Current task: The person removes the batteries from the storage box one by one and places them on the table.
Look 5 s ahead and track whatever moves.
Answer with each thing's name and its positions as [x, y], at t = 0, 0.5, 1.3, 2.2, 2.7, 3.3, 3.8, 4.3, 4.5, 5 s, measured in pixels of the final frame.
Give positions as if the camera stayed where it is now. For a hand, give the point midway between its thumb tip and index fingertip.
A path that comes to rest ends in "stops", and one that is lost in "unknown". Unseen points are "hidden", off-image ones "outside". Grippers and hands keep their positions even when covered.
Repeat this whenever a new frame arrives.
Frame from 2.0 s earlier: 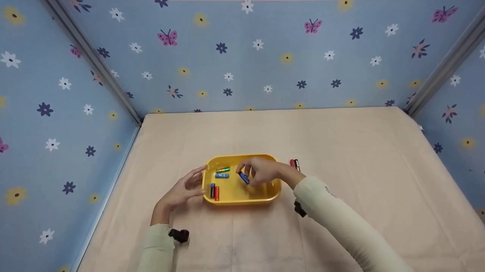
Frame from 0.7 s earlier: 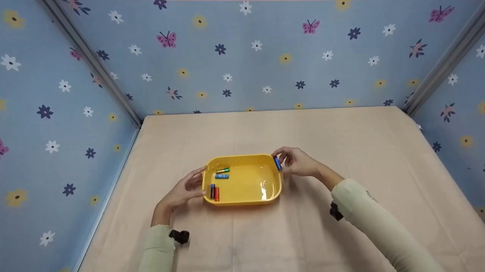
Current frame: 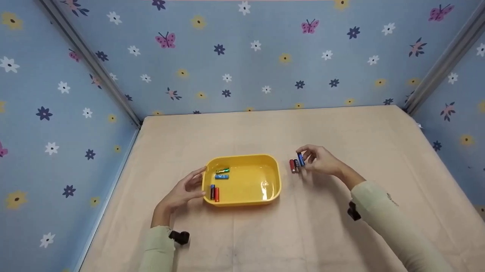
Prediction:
right hand: [296, 157] [297, 162] [296, 163] [294, 161] [295, 156] [290, 150] [276, 146] [261, 149] [257, 150] [247, 155]

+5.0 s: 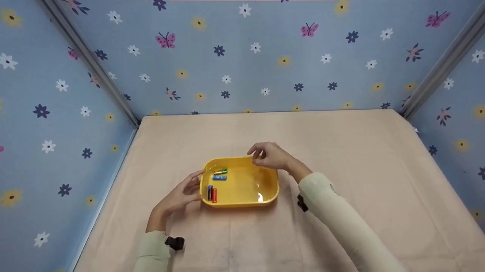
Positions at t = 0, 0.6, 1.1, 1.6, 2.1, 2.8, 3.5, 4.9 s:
light blue battery: [220, 178] [220, 178] [220, 178] [220, 178] [219, 179] [219, 180] [225, 184] [237, 173]
right hand: [246, 156] [231, 168] [224, 175] [221, 176] [215, 177] [211, 179] [220, 184] [230, 171]

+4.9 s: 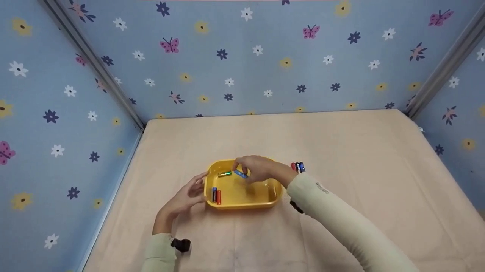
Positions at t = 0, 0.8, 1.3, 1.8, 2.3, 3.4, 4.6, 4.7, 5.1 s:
light blue battery: [241, 175] [258, 164] [273, 158] [293, 160] [305, 162] [307, 167] stops
right hand: [234, 173] [251, 162] [267, 156] [286, 158] [298, 160] [300, 165] [300, 163] [299, 162] [302, 153]

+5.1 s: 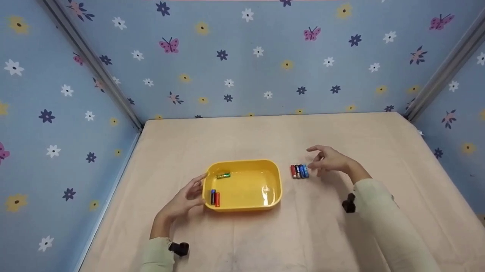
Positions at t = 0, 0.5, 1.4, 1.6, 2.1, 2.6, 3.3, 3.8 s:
right hand: [302, 156] [293, 152] [265, 152] [259, 154] [240, 161] [230, 165] [222, 174] [220, 175]

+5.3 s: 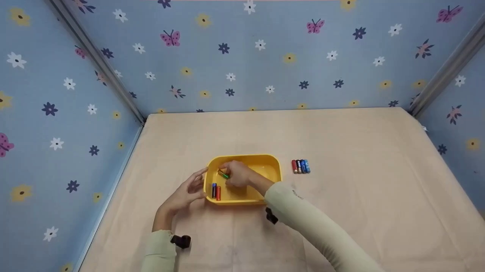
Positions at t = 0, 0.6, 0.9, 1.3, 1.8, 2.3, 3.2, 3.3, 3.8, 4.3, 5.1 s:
green and gold battery: [224, 175] [223, 179] [225, 179] [227, 182] [230, 183] [231, 182] [233, 183] [233, 184] [240, 180] [250, 173] [267, 165]
right hand: [218, 173] [217, 178] [218, 179] [222, 184] [222, 182] [225, 181] [227, 183] [227, 184] [233, 179] [243, 171] [259, 164]

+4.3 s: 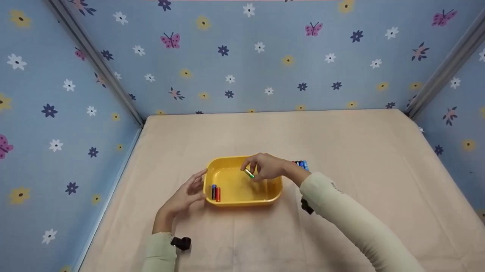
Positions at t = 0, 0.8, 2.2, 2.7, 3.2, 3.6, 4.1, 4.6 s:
green and gold battery: [249, 174] [267, 166] [310, 164] stops
right hand: [242, 173] [259, 165] [303, 162] stops

